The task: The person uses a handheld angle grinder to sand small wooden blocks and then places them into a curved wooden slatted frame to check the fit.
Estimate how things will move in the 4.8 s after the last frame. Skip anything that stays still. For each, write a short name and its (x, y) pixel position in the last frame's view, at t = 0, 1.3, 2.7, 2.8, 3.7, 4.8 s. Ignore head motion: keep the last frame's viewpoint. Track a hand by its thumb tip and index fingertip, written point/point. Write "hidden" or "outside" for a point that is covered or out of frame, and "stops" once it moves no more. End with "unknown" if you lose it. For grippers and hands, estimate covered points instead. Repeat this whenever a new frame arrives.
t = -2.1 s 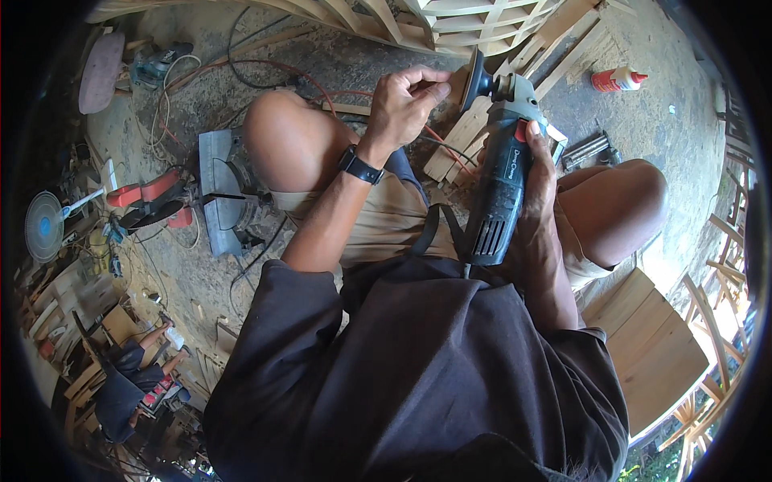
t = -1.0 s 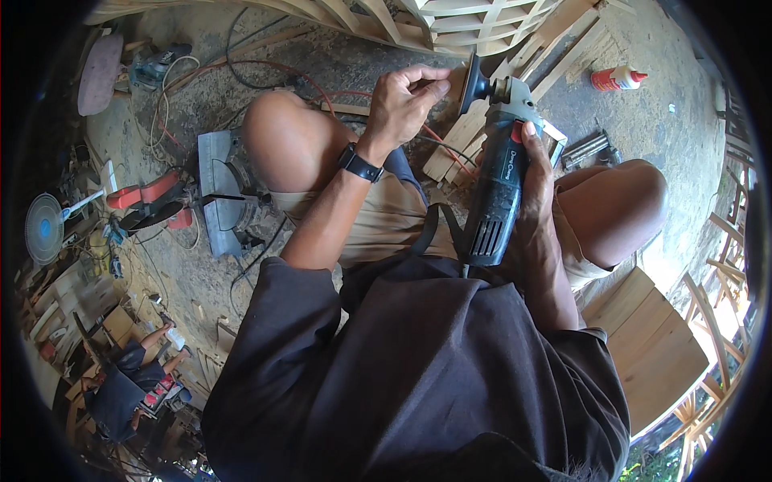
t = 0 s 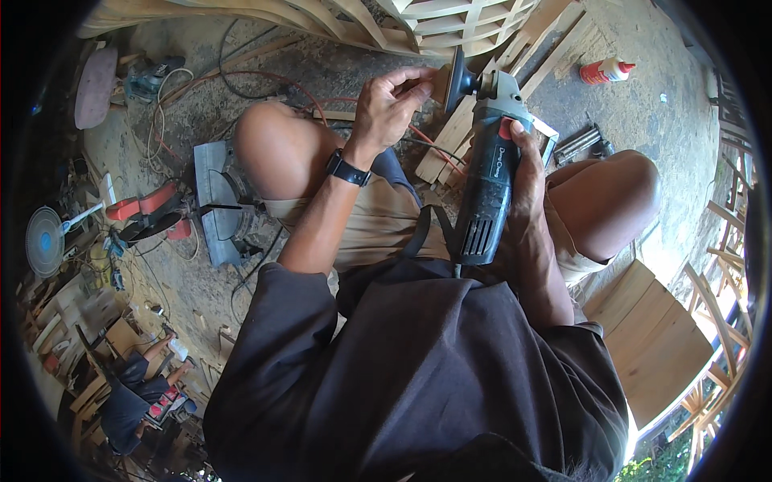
small wooden block: (442, 83) (444, 81) (439, 81) (441, 83) (430, 66) (448, 84)
left hand: (431, 84)/(435, 73) (430, 85)/(432, 71) (428, 83)/(431, 71) (429, 86)/(432, 74) (419, 68)/(419, 55) (436, 89)/(435, 77)

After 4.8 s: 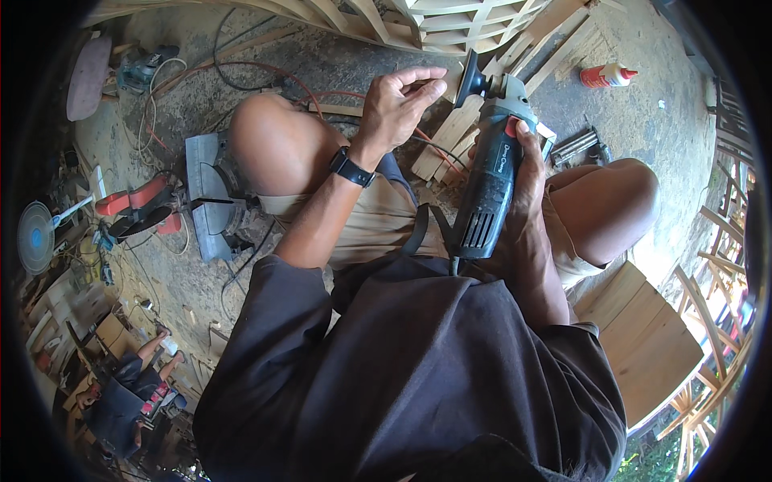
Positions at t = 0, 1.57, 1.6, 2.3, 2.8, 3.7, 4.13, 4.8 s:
small wooden block: (454, 82) (441, 65) (440, 67) (441, 73) (444, 78) (418, 52) (439, 57) (459, 82)
left hand: (441, 87)/(440, 74) (426, 68)/(428, 56) (429, 71)/(430, 58) (432, 76)/(431, 64) (433, 83)/(430, 70) (399, 61)/(406, 45) (427, 64)/(427, 51) (447, 90)/(446, 78)

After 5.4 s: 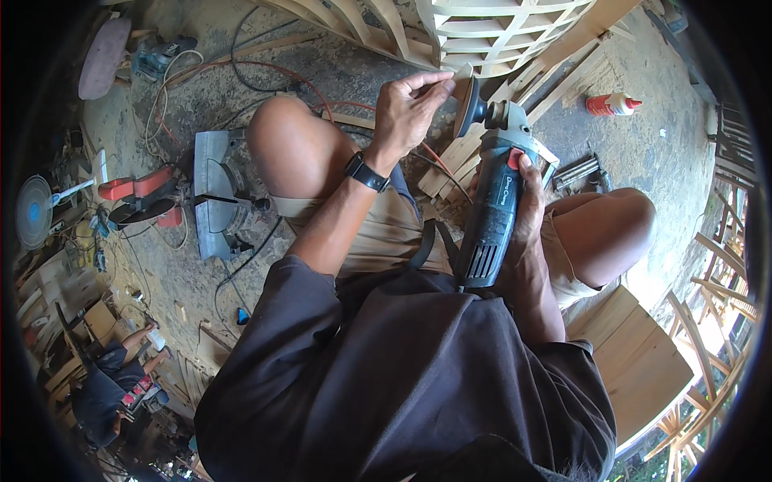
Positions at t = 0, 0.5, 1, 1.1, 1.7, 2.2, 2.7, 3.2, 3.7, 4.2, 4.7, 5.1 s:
blue angle grinder: (497, 196) (502, 194) (505, 193) (506, 193) (503, 194) (508, 192) (501, 194) (500, 194) (510, 187) (523, 189) (528, 187) (534, 185)
small wooden block: (461, 84) (467, 95) (471, 100) (474, 102) (468, 100) (475, 105) (468, 93) (465, 91) (470, 101) (438, 50) hidden hidden
left hand: (452, 84)/(450, 75) (455, 98)/(455, 87) (456, 105)/(458, 94) (459, 109)/(460, 98) (456, 105)/(457, 95) (460, 115)/(460, 104) (453, 96)/(456, 86) (454, 89)/(457, 79) (449, 104)/(458, 90) (411, 67)/(429, 43) unknown
right hand: (521, 158)/(507, 148) (534, 156)/(498, 154) (531, 155)/(507, 149) (532, 155)/(510, 149) (531, 156)/(504, 153) (535, 154)/(510, 151) (530, 155)/(508, 151) (530, 155)/(512, 151) (547, 154)/(508, 150) (551, 167)/(534, 147) (558, 164)/(547, 141) (561, 162)/(549, 143)

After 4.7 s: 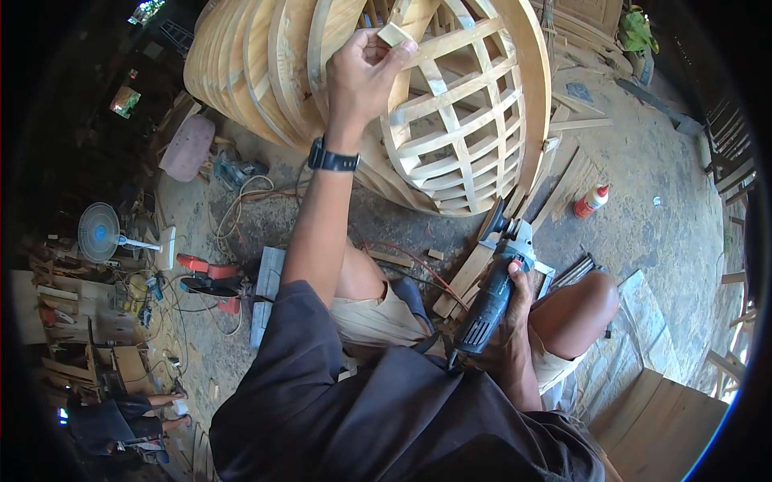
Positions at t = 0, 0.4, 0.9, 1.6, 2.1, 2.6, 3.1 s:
small wooden block: (396, 37) (405, 31) (410, 27) (406, 28) (402, 25) stops
left hand: (414, 47)/(395, 38) (413, 35)/(387, 25) (418, 27)/(413, 14) (411, 33)/(406, 12) (406, 23)/(406, 10) stops

